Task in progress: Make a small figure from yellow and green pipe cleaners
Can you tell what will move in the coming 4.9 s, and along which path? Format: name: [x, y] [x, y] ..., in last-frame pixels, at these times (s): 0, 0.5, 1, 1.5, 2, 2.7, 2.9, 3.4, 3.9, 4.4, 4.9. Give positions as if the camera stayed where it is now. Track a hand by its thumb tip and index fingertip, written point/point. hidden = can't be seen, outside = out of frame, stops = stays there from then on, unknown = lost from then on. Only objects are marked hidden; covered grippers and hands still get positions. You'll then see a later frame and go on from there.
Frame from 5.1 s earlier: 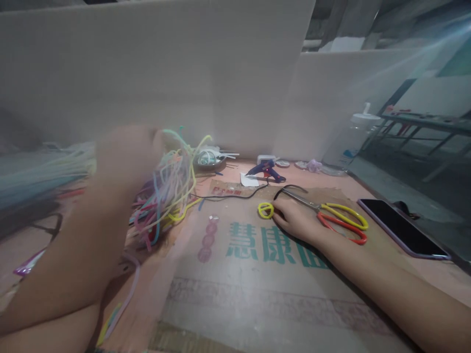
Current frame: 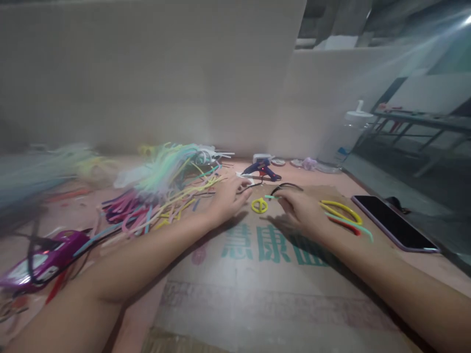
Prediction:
mint green pipe cleaner: [333, 219] [311, 208] [309, 209] [313, 207] [311, 204] [309, 206] stops
left hand: [252, 190]/[252, 186] [263, 218]/[266, 203] [260, 218]/[263, 217] [258, 206]/[258, 209] [257, 200]/[256, 206] [258, 202]/[256, 200] [258, 203]/[259, 203] [254, 207]/[257, 208] [255, 204]/[256, 204] [255, 206]/[258, 203] [257, 206]/[262, 202]
right hand: [280, 201]/[272, 199] [269, 211]/[269, 213] [270, 215]/[270, 216] [278, 202]/[277, 204] [273, 206]/[267, 204] [272, 204]/[271, 207] [275, 209]/[270, 208] [277, 211]/[271, 206] [272, 212]/[269, 207] stops

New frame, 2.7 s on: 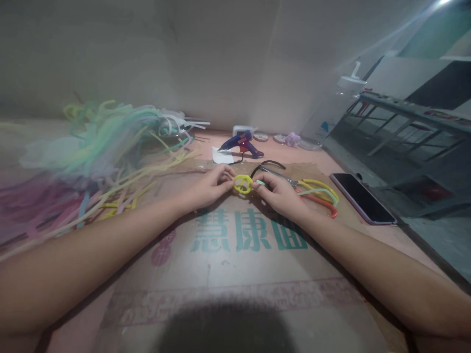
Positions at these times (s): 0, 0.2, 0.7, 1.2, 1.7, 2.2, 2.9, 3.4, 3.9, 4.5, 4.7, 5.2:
yellow pipe cleaner frame: [244, 184] [244, 187] [233, 197] [236, 193] [238, 192] [245, 196] [243, 199] [242, 196] [241, 198] [241, 197] [235, 187] [236, 190]
mint green pipe cleaner: [303, 192] [303, 192] [300, 191] [301, 193] [301, 193] [302, 194] [302, 198] [256, 188] [260, 190] stops
blue hot glue gun: [242, 142] [242, 142] [242, 142] [242, 142] [242, 142] [242, 142] [242, 142] [242, 142] [242, 142] [251, 132] [268, 137] [282, 175]
left hand: [237, 183]/[235, 181] [237, 185]/[238, 185] [232, 189]/[236, 190] [233, 185]/[235, 186] [233, 188]/[237, 184] [236, 188]/[242, 183] [237, 204]/[239, 203] [243, 204]/[238, 204] [242, 205]/[240, 203] [242, 201]/[238, 201] [232, 185]/[233, 188] [232, 193]/[231, 193]
right hand: [253, 185]/[252, 189] [256, 190]/[250, 190] [258, 192]/[252, 187] [252, 194]/[249, 189] [252, 195]/[246, 191] [253, 192]/[248, 191] [253, 188]/[247, 187] [263, 184]/[257, 178] [253, 157]/[254, 141] [247, 144]/[245, 143] [259, 150]/[257, 149] [268, 183]/[268, 184]

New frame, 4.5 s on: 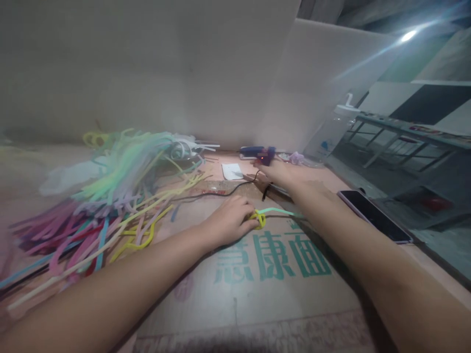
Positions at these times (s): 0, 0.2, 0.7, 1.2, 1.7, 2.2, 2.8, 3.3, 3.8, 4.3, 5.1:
yellow pipe cleaner frame: [258, 219] [251, 209] [251, 211] [238, 187] [245, 196] stops
blue hot glue gun: [261, 154] [280, 160] [297, 196] [298, 194] [292, 206] stops
left hand: [259, 222]/[253, 222] [247, 206]/[247, 209] [247, 214]/[245, 214] [235, 184]/[231, 198] [242, 195]/[239, 205] stops
right hand: [256, 164]/[254, 163] [271, 171]/[268, 170] [283, 204]/[282, 204] [284, 203]/[281, 206] [284, 215]/[283, 214] [281, 212]/[287, 214] [278, 214]/[285, 213] [278, 213]/[286, 216] stops

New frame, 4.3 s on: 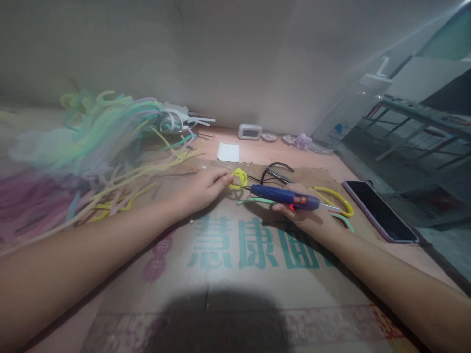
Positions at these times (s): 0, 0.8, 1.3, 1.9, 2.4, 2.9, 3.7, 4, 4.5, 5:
right hand: [268, 203]/[282, 203] [267, 202]/[281, 205] [267, 201]/[278, 202] [271, 199]/[282, 204] [271, 199]/[274, 198] [271, 198]/[275, 197] stops

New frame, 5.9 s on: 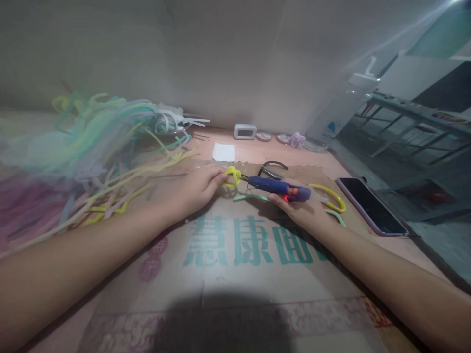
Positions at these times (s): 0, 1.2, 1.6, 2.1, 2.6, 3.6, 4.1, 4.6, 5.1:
yellow pipe cleaner frame: [232, 177] [232, 177] [233, 179] [231, 176] [232, 178] [235, 182] [234, 181] [234, 180] [237, 192]
mint green pipe cleaner: [265, 198] [265, 198] [265, 198] [265, 198] [265, 198] [265, 198] [265, 198] [306, 217] [307, 213]
blue hot glue gun: [277, 187] [281, 185] [279, 185] [280, 187] [284, 180] [243, 140] stops
left hand: [226, 175]/[219, 187] [225, 175]/[219, 187] [225, 175]/[220, 187] [224, 174]/[219, 186] [226, 175]/[221, 188] [228, 178]/[228, 187] [229, 178]/[228, 186] [228, 179]/[226, 185] [233, 194]/[227, 196]
right hand: [265, 193]/[270, 195] [268, 192]/[278, 196] [267, 192]/[276, 196] [268, 192]/[276, 197] [273, 185]/[276, 192] [243, 152]/[247, 147] [258, 174]/[258, 173] [244, 203]/[246, 206] [252, 193]/[250, 194]

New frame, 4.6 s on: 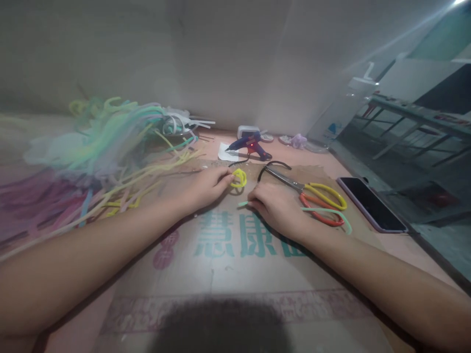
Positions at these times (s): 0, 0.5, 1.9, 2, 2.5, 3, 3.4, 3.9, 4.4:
yellow pipe cleaner frame: [239, 178] [242, 190] stops
left hand: [234, 177]/[231, 183] [238, 192]/[232, 194] [243, 198]/[237, 197] [243, 199]/[237, 196] [242, 199]/[238, 197] [237, 196]/[241, 197] stops
right hand: [249, 200]/[250, 203] [257, 190]/[254, 191] [259, 192]/[254, 192] [258, 193]/[253, 194] [258, 194]/[252, 195] [257, 194]/[250, 196] [258, 193]/[253, 195] [258, 193]/[252, 196] [257, 195]/[249, 197]

